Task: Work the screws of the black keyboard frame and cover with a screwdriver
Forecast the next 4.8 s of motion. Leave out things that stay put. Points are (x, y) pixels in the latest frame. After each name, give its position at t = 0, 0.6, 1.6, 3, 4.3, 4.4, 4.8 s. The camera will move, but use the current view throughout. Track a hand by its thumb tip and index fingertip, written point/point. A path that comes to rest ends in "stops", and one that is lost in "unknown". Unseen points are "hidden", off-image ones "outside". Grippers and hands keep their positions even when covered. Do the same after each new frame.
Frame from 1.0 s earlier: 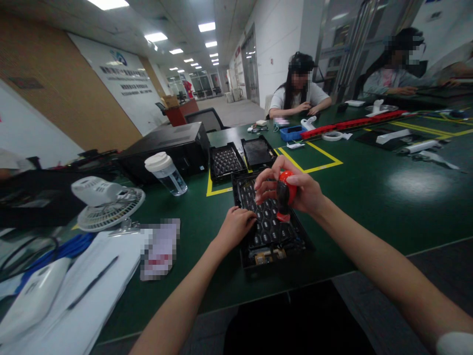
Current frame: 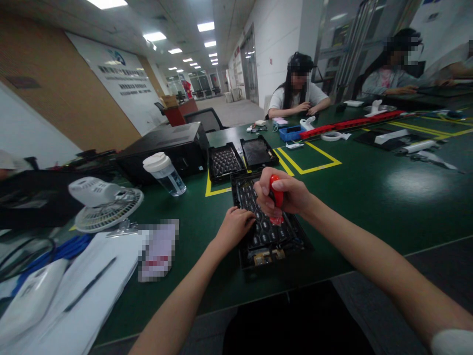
red and black screwdriver: (276, 200) (276, 201) (278, 201) (285, 209) (271, 201) (273, 200) (275, 206)
right hand: (273, 184)/(269, 191) (270, 188)/(268, 192) (268, 187)/(270, 191) (270, 193)/(273, 197) (254, 190)/(262, 196) (256, 190)/(264, 195) (276, 183)/(260, 188)

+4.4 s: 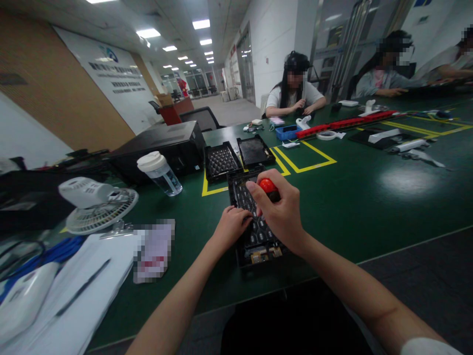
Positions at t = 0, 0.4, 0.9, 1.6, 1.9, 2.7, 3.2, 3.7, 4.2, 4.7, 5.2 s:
red and black screwdriver: (266, 197) (268, 203) (262, 201) (271, 193) (275, 195) (275, 203) (274, 203) (275, 207) (275, 207) (278, 204) (281, 203)
right hand: (249, 187)/(258, 192) (270, 180)/(253, 185) (266, 180)/(248, 189) (281, 176)/(261, 177) (286, 178)/(267, 181) (282, 191)/(263, 190) (280, 197)/(263, 189) (278, 206)/(262, 193) (273, 207)/(262, 190) (269, 206)/(269, 187) (267, 204)/(278, 186)

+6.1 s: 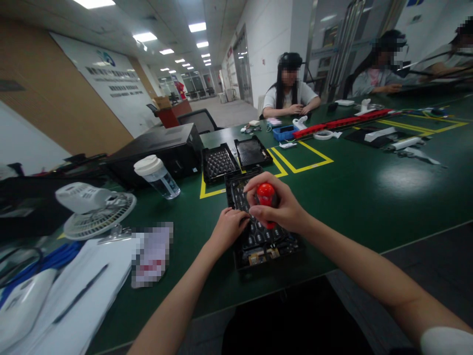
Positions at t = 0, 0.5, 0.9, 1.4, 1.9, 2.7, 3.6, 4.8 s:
right hand: (251, 213)/(249, 192) (272, 178)/(265, 191) (264, 176)/(257, 184) (262, 177)/(262, 191) (259, 180)/(257, 198) (264, 179)/(260, 196) (257, 187)/(251, 200) (253, 189)/(250, 195)

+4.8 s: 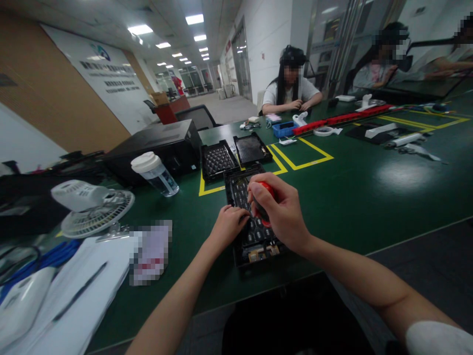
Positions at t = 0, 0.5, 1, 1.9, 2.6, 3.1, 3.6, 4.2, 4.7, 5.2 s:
right hand: (252, 185)/(250, 191) (251, 183)/(248, 190) (250, 184)/(249, 190) (268, 181)/(255, 186) (261, 177)/(248, 191) (258, 181)/(243, 195) (259, 182)/(244, 193) (261, 190)/(245, 193) (260, 190)/(246, 188) (257, 193)/(248, 188)

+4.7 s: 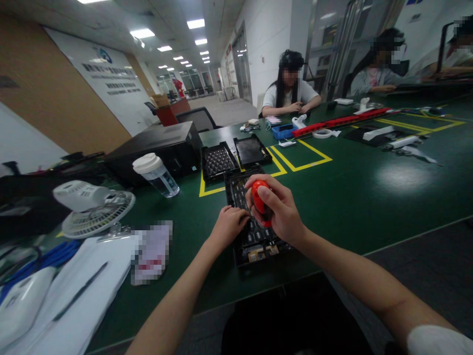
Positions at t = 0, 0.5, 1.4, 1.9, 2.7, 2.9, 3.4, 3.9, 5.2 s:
red and black screwdriver: (262, 204) (262, 204) (260, 200) (266, 197) (267, 196) (268, 194) (261, 192) (262, 192) (268, 199)
right hand: (260, 189)/(247, 187) (257, 191)/(249, 187) (251, 189)/(250, 181) (256, 187)/(256, 180) (273, 173)/(260, 178) (275, 170)/(261, 176) (262, 174)/(254, 177) (265, 171)/(258, 181) (271, 180)/(259, 190)

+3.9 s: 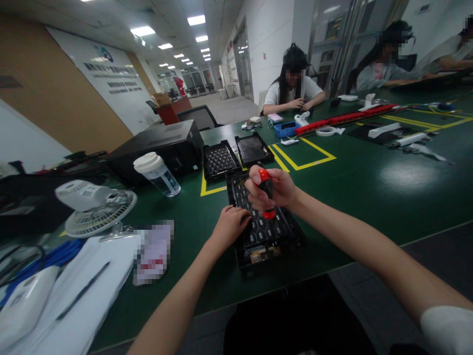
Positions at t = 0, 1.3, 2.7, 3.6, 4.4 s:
red and black screwdriver: (266, 194) (272, 202) (271, 203) (277, 205) (277, 202)
right hand: (269, 171)/(261, 181) (276, 182)/(263, 192) (269, 188)/(260, 189) (269, 191)/(265, 188) (264, 191)/(266, 186)

